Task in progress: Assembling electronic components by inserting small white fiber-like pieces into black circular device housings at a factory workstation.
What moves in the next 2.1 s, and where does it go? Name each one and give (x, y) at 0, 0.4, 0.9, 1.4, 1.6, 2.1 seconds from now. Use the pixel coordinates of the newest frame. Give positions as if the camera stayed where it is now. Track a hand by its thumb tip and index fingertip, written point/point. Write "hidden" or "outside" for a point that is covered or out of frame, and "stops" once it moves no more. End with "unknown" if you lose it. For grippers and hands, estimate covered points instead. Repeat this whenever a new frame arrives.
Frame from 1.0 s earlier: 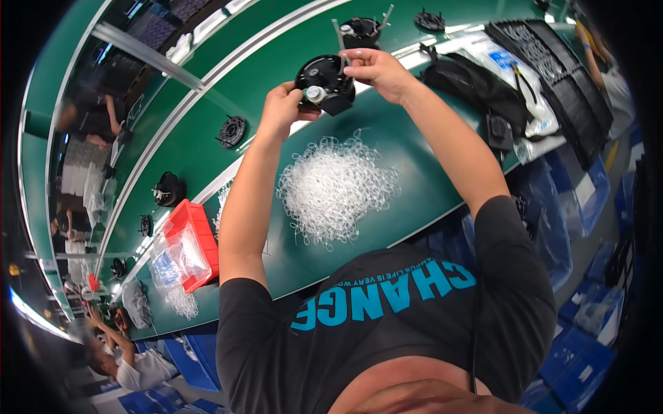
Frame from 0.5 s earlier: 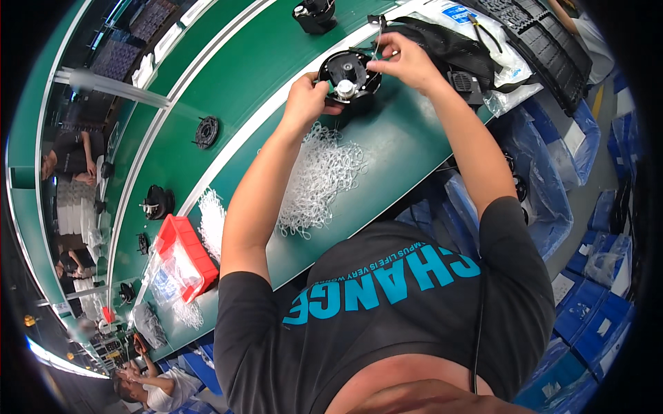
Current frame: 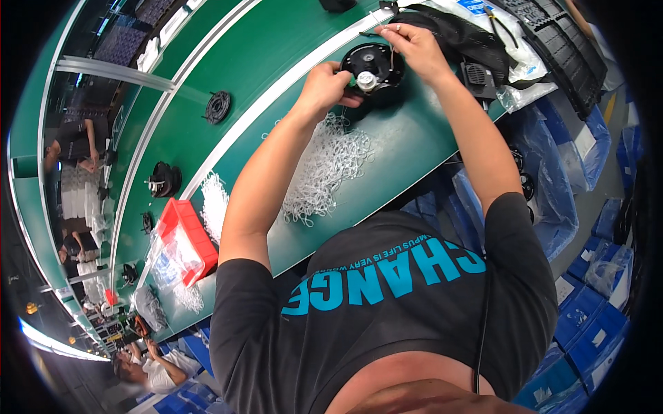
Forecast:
black circular device housing with tube: (372, 69) (378, 73) (375, 72) (360, 76) stops
small white loop piece: hidden hidden (321, 89) (326, 32) (337, 34) (347, 41)
left hand: (349, 74)/(355, 73) (324, 90)/(315, 88) (320, 96)/(321, 87) (324, 34)/(320, 34) (332, 36)/(328, 35) (342, 49)/(343, 45)
right hand: (384, 34)/(377, 30) (396, 39)/(386, 28) (385, 42)/(377, 36) (355, 45)/(350, 43) (351, 42)/(349, 43) (355, 41)/(355, 40)

